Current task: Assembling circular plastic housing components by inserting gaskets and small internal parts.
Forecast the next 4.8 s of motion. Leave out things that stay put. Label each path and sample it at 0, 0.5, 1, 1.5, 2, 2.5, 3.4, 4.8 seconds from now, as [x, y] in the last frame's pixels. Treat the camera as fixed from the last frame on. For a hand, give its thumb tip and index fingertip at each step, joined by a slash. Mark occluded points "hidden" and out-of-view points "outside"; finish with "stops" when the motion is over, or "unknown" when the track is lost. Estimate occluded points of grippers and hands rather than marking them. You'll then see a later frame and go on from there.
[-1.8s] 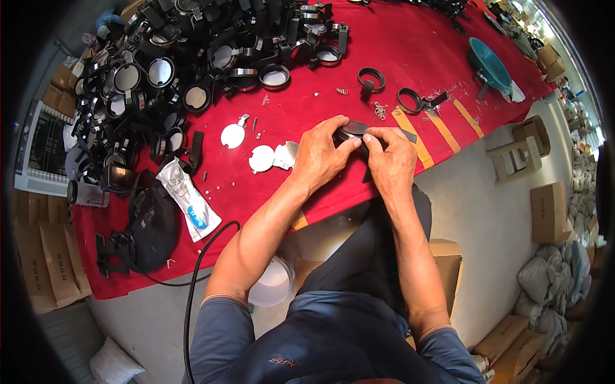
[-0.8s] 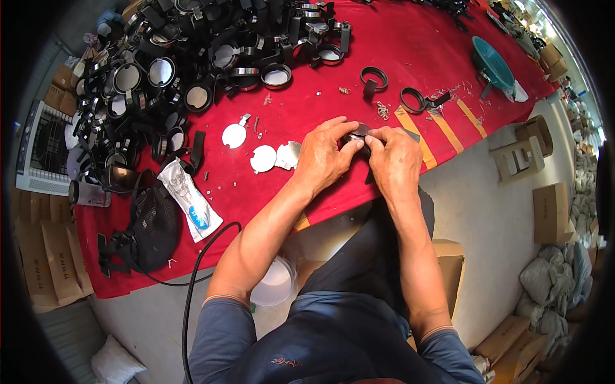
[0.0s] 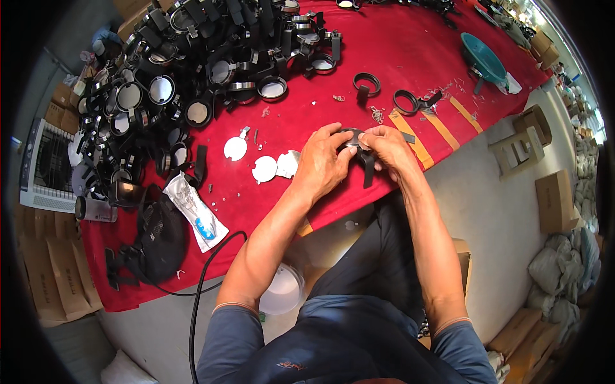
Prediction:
small metal spring: hidden hidden [381, 113] [382, 111] [384, 142] [369, 150] [363, 148] hidden
left hand: [351, 148]/[348, 134] [365, 166]/[351, 141] [368, 167]/[354, 140] [367, 166]/[352, 140] [367, 165]/[352, 140] [363, 162]/[351, 139] [358, 153]/[352, 138] [351, 155]/[348, 139]
right hand: [361, 135]/[363, 141] [384, 122]/[382, 125] [382, 112]/[384, 109] [384, 111]/[383, 110] [388, 144]/[382, 137] [380, 155]/[374, 148] [371, 153]/[368, 144] [382, 148]/[383, 141]

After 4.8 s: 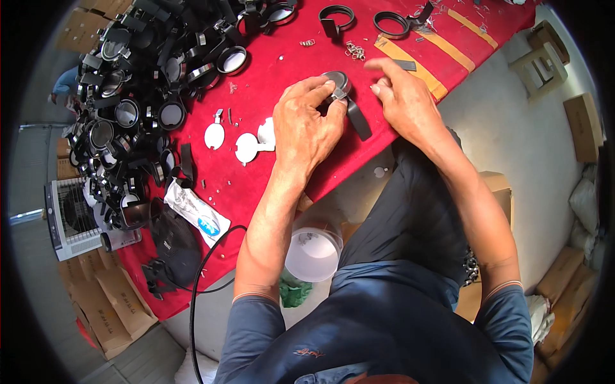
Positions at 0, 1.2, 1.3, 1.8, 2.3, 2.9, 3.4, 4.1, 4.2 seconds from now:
flat dark gray bar: [404, 65] [404, 65] [404, 65] [404, 65] [404, 65] [404, 65] [404, 65] [390, 61] [393, 56]
left hand: [338, 103]/[330, 86] [337, 104]/[330, 87] [337, 104]/[330, 87] [338, 104]/[331, 87] [336, 107]/[328, 89] [334, 107]/[326, 88] [335, 104]/[329, 87] [364, 123]/[331, 83] [370, 126]/[336, 80]
right hand: [375, 86]/[375, 76] [348, 85]/[345, 93] [347, 85]/[345, 94] [346, 87]/[345, 99] [349, 89]/[353, 89] [350, 91]/[346, 95] [353, 110]/[346, 94] [399, 64]/[396, 56] [400, 54]/[400, 51]

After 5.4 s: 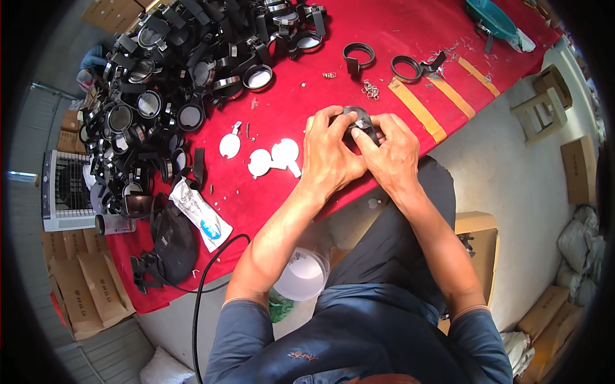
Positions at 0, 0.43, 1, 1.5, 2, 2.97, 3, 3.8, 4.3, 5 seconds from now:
black ring housing with metal lid: [357, 120] [356, 112] [357, 108] [352, 118] [355, 103] outside outside outside hidden hidden
black ring housing with handle: [358, 57] [358, 57] [358, 57] [358, 57] [358, 57] [358, 57] [358, 57] [358, 57] [358, 57] [333, 89]
flat dark gray bar: [378, 133] [399, 126] [371, 119] [370, 131] [418, 102] hidden hidden hidden [423, 98] [423, 98]
left hand: [364, 140]/[352, 114] [377, 151]/[352, 102] [372, 149]/[353, 102] [368, 145]/[355, 113] [385, 160]/[337, 89] [363, 120]/[342, 95] [365, 121]/[345, 96] [370, 127]/[349, 97] [364, 122]/[349, 99] [325, 107]/[298, 85]
right hand: [361, 132]/[371, 124] [401, 120]/[400, 119] [370, 128]/[372, 115] [366, 136]/[377, 136] [423, 95]/[428, 85] [285, 6]/outside [268, 0]/outside [205, 3]/outside [355, 12]/[359, 5] [360, 111]/[359, 110]

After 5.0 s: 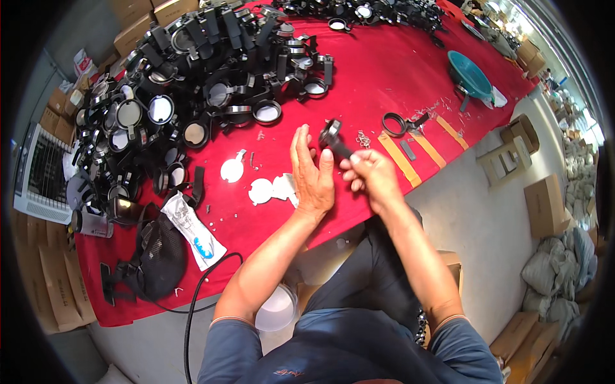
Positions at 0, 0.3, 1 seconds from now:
black ring housing with handle: [332, 134] [341, 150] [354, 153]
left hand: [328, 150]/[304, 127] [344, 169]/[339, 147] [370, 183]/[363, 154]
right hand: [352, 156]/[351, 155] [351, 186]/[353, 186] [283, 197]/[286, 190]

